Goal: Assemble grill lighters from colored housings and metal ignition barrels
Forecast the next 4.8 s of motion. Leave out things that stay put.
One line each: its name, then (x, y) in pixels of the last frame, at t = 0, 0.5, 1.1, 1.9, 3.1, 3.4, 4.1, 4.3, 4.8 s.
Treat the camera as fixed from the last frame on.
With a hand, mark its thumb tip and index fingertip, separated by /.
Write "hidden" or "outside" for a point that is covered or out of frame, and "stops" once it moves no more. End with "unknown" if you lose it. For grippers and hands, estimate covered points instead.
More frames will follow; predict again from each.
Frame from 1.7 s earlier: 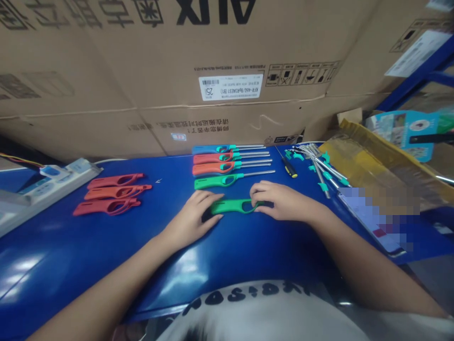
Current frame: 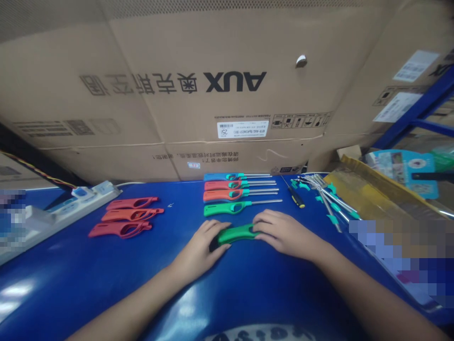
green lighter housing half: (236, 236) (250, 257) (245, 259) (242, 246) (242, 245) stops
left hand: (228, 244)/(233, 226) (226, 239)/(229, 223) (232, 256)/(239, 239) (223, 243)/(233, 236) (222, 241)/(228, 238) stops
right hand: (257, 236)/(256, 234) (264, 237)/(271, 244) (257, 245)/(252, 234) (317, 187)/(312, 180) (321, 196)/(324, 197) (322, 194)/(326, 193) (330, 183)/(331, 180) (325, 187)/(326, 185) (327, 193)/(330, 195)

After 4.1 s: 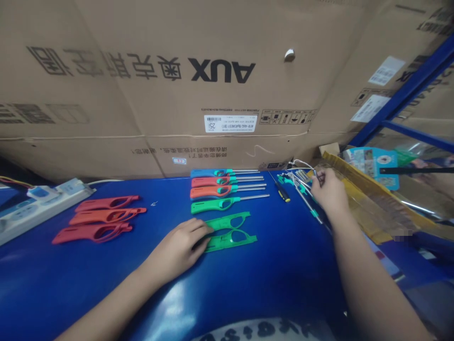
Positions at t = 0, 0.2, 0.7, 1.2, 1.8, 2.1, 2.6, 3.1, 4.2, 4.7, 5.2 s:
metal ignition barrel with wire and teal tip: hidden hidden hidden (320, 179) (266, 205) (244, 234) (243, 235) (249, 232) (256, 235) (253, 239) (251, 238)
left hand: (209, 238)/(216, 235) (209, 238)/(215, 233) (208, 238)/(214, 234) (207, 239)/(212, 234) (204, 234)/(206, 228) (225, 249)/(224, 230) (225, 250)/(225, 234) (217, 244)/(223, 235) stops
right hand: (313, 178)/(313, 176) (308, 182)/(309, 180) (310, 187)/(312, 190) (311, 179)/(312, 177) (262, 208)/(254, 205) (241, 239)/(232, 232) (242, 239)/(233, 236) (249, 235)/(239, 236) (249, 238)/(249, 242) (250, 240)/(254, 244) (254, 241)/(255, 250)

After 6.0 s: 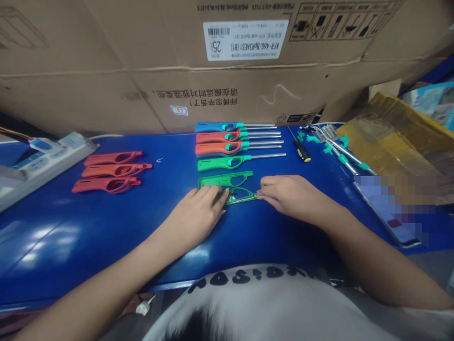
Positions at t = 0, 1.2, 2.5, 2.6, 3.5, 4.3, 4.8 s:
metal ignition barrel with wire and teal tip: (262, 196) (290, 189) (266, 197) (267, 198) (266, 198) (268, 194) (270, 193)
left hand: (223, 209)/(229, 192) (232, 211)/(240, 199) (221, 214)/(238, 204) (221, 214)/(238, 205) (220, 215)/(238, 204) (223, 214)/(235, 204) (218, 217)/(235, 205)
right hand: (261, 195)/(264, 202) (244, 196)/(245, 198) (258, 201)/(253, 202) (259, 204)/(252, 206) (254, 202)/(251, 204) (254, 206)/(252, 205) (251, 206)/(252, 207)

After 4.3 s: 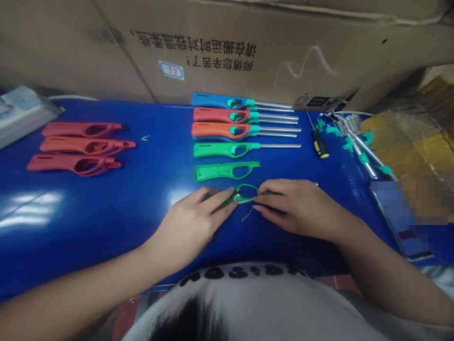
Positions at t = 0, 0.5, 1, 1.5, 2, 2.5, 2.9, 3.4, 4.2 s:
metal ignition barrel with wire and teal tip: (277, 194) (280, 193) (287, 191) stops
small teal plastic trigger: hidden hidden hidden hidden (355, 131) (298, 154) (297, 156) (293, 163) (286, 166)
right hand: (260, 207)/(256, 205) (256, 208)/(255, 207) (347, 144)/(347, 129) (341, 153)/(342, 155) (349, 131)/(347, 129) (301, 159)/(301, 155) (299, 161)/(298, 159) (294, 158)/(292, 166) (294, 164)/(294, 161)

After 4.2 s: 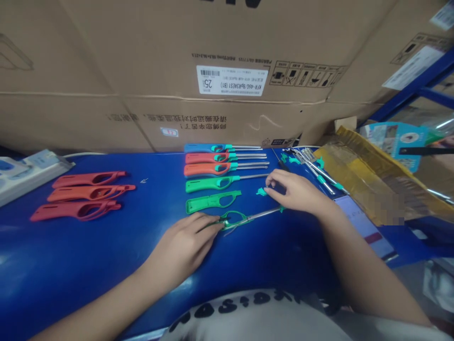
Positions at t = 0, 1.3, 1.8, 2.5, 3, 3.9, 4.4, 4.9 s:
green lighter housing half: (223, 223) (220, 225) (218, 226) (217, 226) (214, 230) (215, 235) (219, 226) (220, 227)
metal ignition barrel with wire and teal tip: (264, 214) (274, 209) (274, 209) (273, 210) (272, 209) (266, 211) stops
small teal plastic trigger: (262, 192) (230, 221) (229, 222) (228, 223) (228, 226) (229, 234) (225, 229) (225, 230)
left hand: (214, 235)/(226, 225) (219, 232)/(225, 220) (217, 232)/(225, 222) (219, 233)/(225, 223) (218, 237)/(225, 218) (225, 235)/(223, 237) (221, 229)/(223, 219) (222, 228)/(225, 219)
right hand: (267, 190)/(267, 188) (238, 220)/(236, 223) (240, 223)/(238, 226) (239, 225)/(238, 227) (238, 226)/(237, 228) (235, 236)/(235, 233) (237, 233)/(232, 230) (233, 232)/(230, 231)

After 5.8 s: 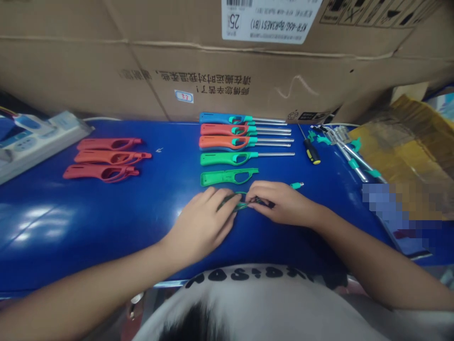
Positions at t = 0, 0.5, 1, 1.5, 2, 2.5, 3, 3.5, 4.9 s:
green lighter housing half: (233, 201) (238, 195) (239, 195) (240, 199) (245, 198) (246, 198) (243, 204) (243, 204) (235, 197)
metal ignition barrel with wire and teal tip: (289, 189) (304, 187) (296, 193) stops
small teal plastic trigger: (240, 205) (247, 196) (247, 194) (247, 194) (247, 194) (247, 194) hidden hidden hidden
small metal igniter part: hidden hidden hidden hidden hidden (344, 150) (248, 197) (244, 195) (233, 187)
left hand: (235, 213)/(241, 198) (220, 210)/(246, 195) (221, 209)/(248, 198) (226, 212)/(252, 203) (228, 211)/(250, 203) (229, 211)/(250, 202) (241, 212)/(246, 191) (237, 203)/(242, 197) (235, 190)/(234, 192)
right hand: (251, 205)/(247, 206) (260, 201)/(257, 203) (274, 179)/(267, 174) (334, 148)/(336, 123) (338, 153)/(341, 148) (334, 155)/(334, 153) (244, 204)/(241, 199) (253, 195)/(249, 192) (248, 209)/(243, 207)

